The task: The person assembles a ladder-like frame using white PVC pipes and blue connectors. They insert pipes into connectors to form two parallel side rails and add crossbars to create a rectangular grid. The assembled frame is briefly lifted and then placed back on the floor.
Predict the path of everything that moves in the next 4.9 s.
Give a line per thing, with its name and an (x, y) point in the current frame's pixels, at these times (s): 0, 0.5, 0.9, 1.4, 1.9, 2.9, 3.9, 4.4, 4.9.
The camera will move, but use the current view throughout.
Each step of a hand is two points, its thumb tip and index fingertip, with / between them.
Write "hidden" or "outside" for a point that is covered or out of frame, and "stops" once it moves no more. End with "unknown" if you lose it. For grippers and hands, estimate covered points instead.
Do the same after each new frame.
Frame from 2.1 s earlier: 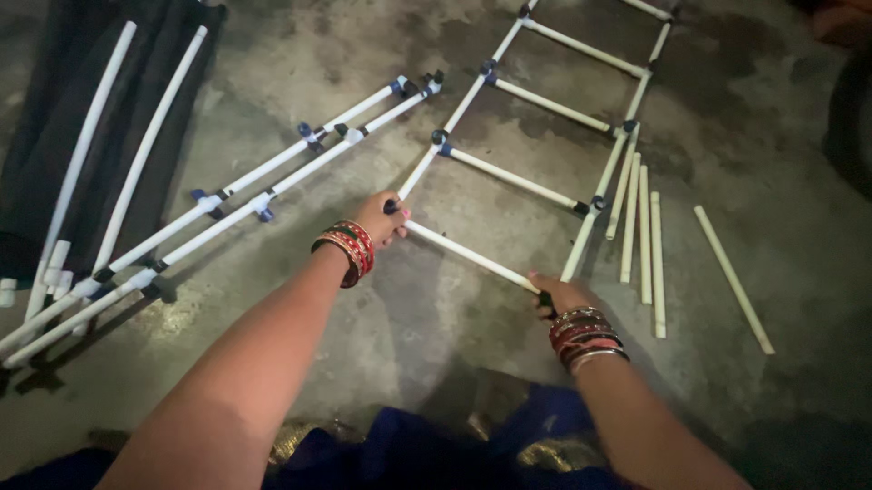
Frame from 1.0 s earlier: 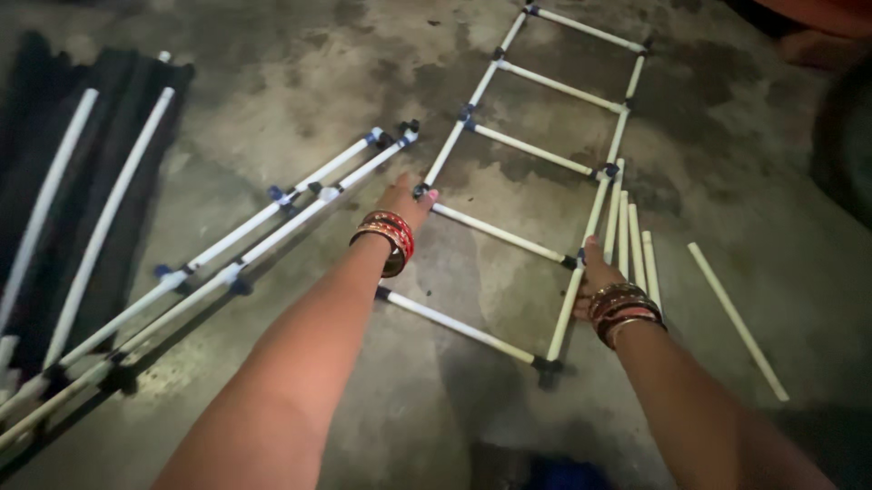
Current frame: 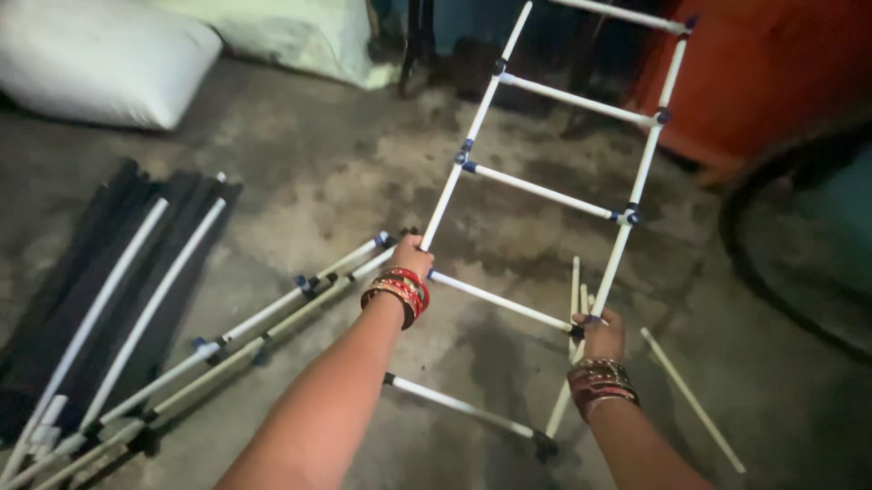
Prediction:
ladder-like white pipe frame: (542, 192) (547, 188) (540, 213) (545, 204) (541, 195) (536, 199) (518, 208) (520, 203) (524, 203)
left hand: (429, 255)/(428, 246) (412, 236)/(416, 231) (415, 234)/(409, 236) (406, 246)/(397, 242) (388, 301)/(390, 289) (403, 291)/(395, 278) (401, 261)/(393, 256) (402, 258)/(397, 253) (394, 265)/(385, 260)
right hand: (581, 319)/(592, 313) (590, 323)/(599, 317) (627, 268)/(668, 270) (632, 257)/(649, 264) (623, 253)/(633, 254) (620, 259)/(629, 255) (591, 292)/(605, 287) (592, 289)/(611, 288) (599, 295)/(603, 300)

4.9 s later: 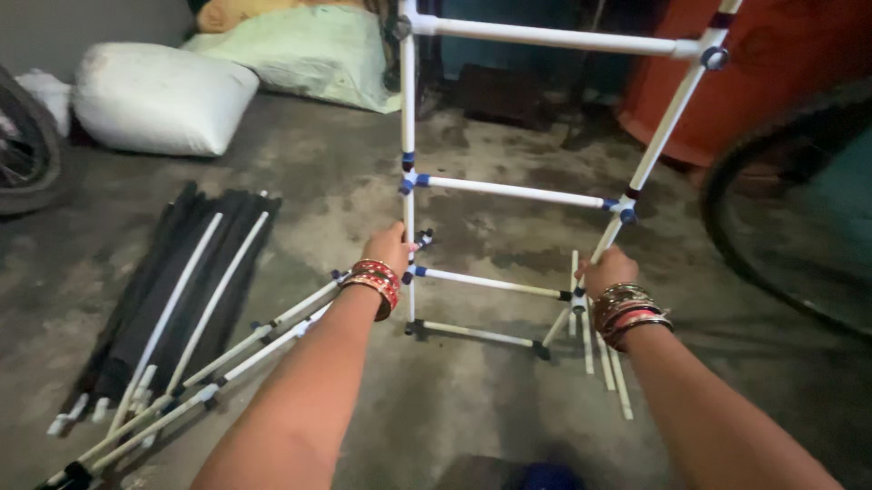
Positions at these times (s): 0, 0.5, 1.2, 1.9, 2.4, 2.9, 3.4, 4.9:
ladder-like white pipe frame: (515, 192) (507, 198) (516, 189) (506, 229) (504, 224) (507, 211) (514, 208) (522, 207)
left hand: (414, 246)/(406, 243) (398, 214)/(393, 205) (424, 109)/(423, 110) outside outside (412, 48)/(429, 72) (415, 51)/(422, 62) (420, 261)/(418, 259)
right hand: (582, 264)/(586, 269) (597, 213)/(645, 183) (639, 178)/(644, 173) outside outside (661, 82)/(664, 96) (662, 80)/(676, 87) (579, 285)/(588, 287)

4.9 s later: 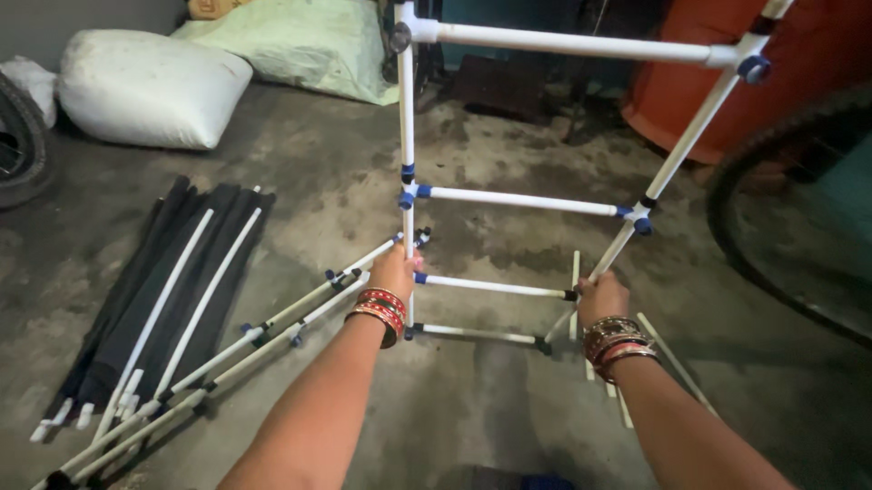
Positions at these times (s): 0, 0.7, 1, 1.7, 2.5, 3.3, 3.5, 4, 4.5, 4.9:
ladder-like white pipe frame: (523, 201) (524, 184) (530, 153) (504, 224) (516, 232) (534, 238) (537, 246) stops
long white pipe rail with connectors: (293, 331) (293, 331) (293, 331) (293, 331) (293, 331) (293, 331) (293, 331) (300, 333) (411, 303) (454, 267)
left hand: (416, 260)/(414, 258) (415, 286)/(412, 282) (428, 275)/(431, 280) (432, 293)/(436, 304) (452, 304)/(452, 301) (419, 289)/(418, 273) (335, 296)/(332, 281) (292, 335)/(293, 331) (404, 314)/(398, 313) (363, 297)/(352, 289)
right hand: (581, 284)/(590, 285) (569, 286)/(583, 293) (580, 273)/(581, 284) (572, 300)/(569, 318) (596, 316)/(588, 314) (598, 307)/(601, 305) (562, 296)/(564, 294) (479, 292)/(476, 283) (420, 340)/(416, 335) (433, 314)/(432, 302)

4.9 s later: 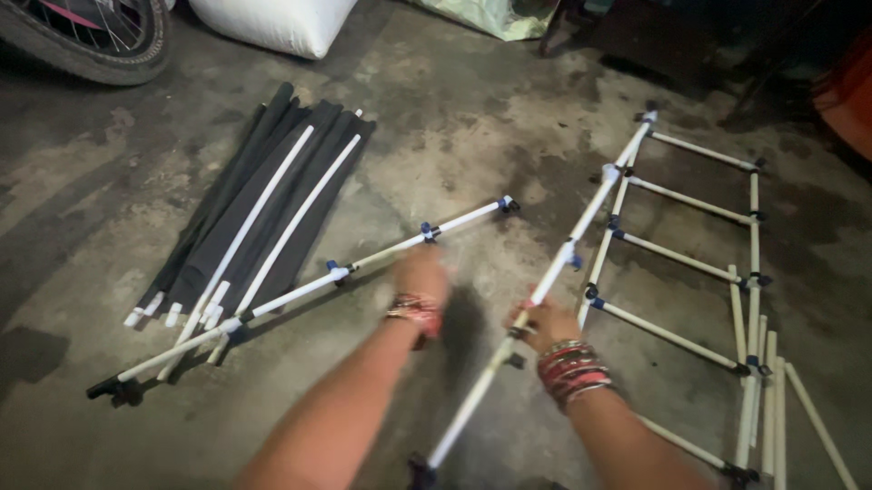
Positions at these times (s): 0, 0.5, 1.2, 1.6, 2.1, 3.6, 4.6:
ladder-like white pipe frame: (677, 256) (677, 256) (677, 256) (677, 256) (677, 256) (706, 247) (721, 249)
long white pipe rail with connectors: (567, 253) (589, 258) (525, 289) (465, 313) (438, 293) (421, 306) (421, 306)
long white pipe rail with connectors: (338, 274) (354, 266) (330, 252) (318, 252) stops
short white pipe: (737, 318) (737, 318) (737, 318) (737, 318) (737, 318) (753, 299) (686, 293)
left hand: (452, 266)/(441, 252) (311, 292)/(316, 281) (370, 261)/(369, 254) (463, 320)/(475, 298) (434, 302)/(454, 280) (581, 331)/(585, 297) (591, 332)/(595, 297)
right hand: (529, 305)/(529, 288) (574, 316)/(571, 301) (471, 328)/(469, 323) (438, 364)/(440, 348) (709, 386)/(707, 381) (717, 334)/(721, 342) (701, 317)/(704, 323)

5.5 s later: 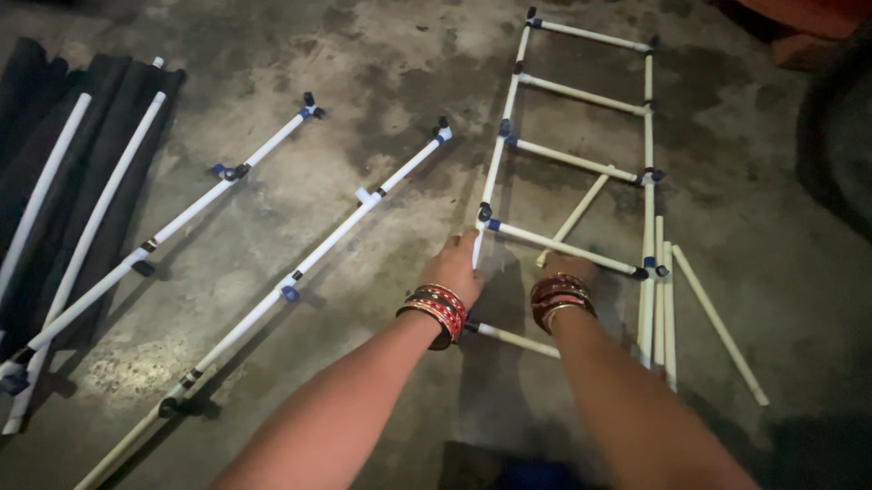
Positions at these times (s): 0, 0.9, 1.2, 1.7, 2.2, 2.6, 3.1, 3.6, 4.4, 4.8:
long white pipe rail with connectors: (286, 286) (286, 286) (286, 286) (286, 286) (286, 286) (286, 286) (286, 286) (262, 357) (253, 364) (255, 370)
short white pipe: (575, 216) (559, 244) (555, 279) (604, 338) (426, 266) (330, 287) (293, 319) (304, 185) (324, 163) (325, 160)
left hand: (475, 274)/(474, 234) (466, 260)/(466, 228) (473, 259)/(460, 230) (478, 296)/(509, 266) (422, 289)/(421, 280) (332, 301)/(340, 289) (278, 337)/(293, 328) (314, 183)/(324, 173) (333, 163)/(351, 157) (333, 162)/(352, 157)
right hand: (544, 254)/(546, 260) (520, 283)/(529, 296) (533, 318)/(549, 325) (611, 348)/(619, 352) (557, 263)/(544, 267) (504, 245)/(502, 238) (462, 214)/(467, 195) (411, 173)/(430, 139) (414, 171)/(415, 160) (411, 171)/(412, 161)

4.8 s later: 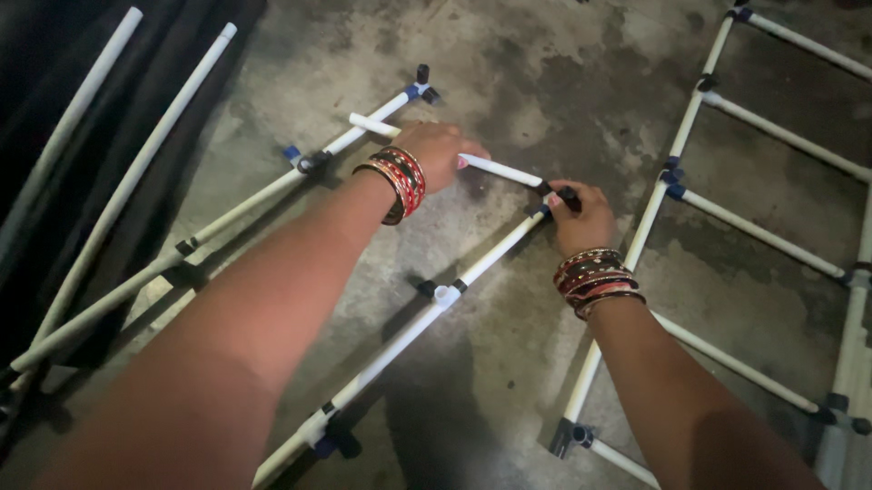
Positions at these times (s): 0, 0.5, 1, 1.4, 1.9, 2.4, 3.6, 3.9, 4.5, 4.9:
long white pipe rail with connectors: (315, 427) (348, 481) (358, 467) (385, 421) (395, 395) (410, 387) (412, 387) (412, 388) (381, 417) (377, 420)
long white pipe rail with connectors: (170, 259) (170, 259) (170, 259) (170, 259) (170, 259) (113, 247) (121, 263) (123, 263) (146, 281) (148, 287)
short white pipe: (447, 151) (456, 132) (457, 135) (466, 143) (468, 143) (468, 137) (468, 147) (469, 147) (478, 154) (485, 159)
left hand: (460, 161)/(483, 159) (486, 156)/(486, 153) (501, 159)/(480, 167) (472, 91)/(470, 71) (379, 96)/(389, 72) (384, 77)/(380, 57) (380, 88)/(382, 70) (379, 88)/(383, 69) (397, 92)/(396, 81) (396, 101)/(400, 87)
right hand: (552, 199)/(556, 186) (549, 204)/(548, 189) (552, 199)/(547, 188) (548, 201)/(551, 187) (522, 172)/(523, 170) (512, 184)/(524, 177) (510, 190)/(524, 185) (511, 192)/(525, 187) (535, 182)/(563, 166) (581, 191)/(576, 180)

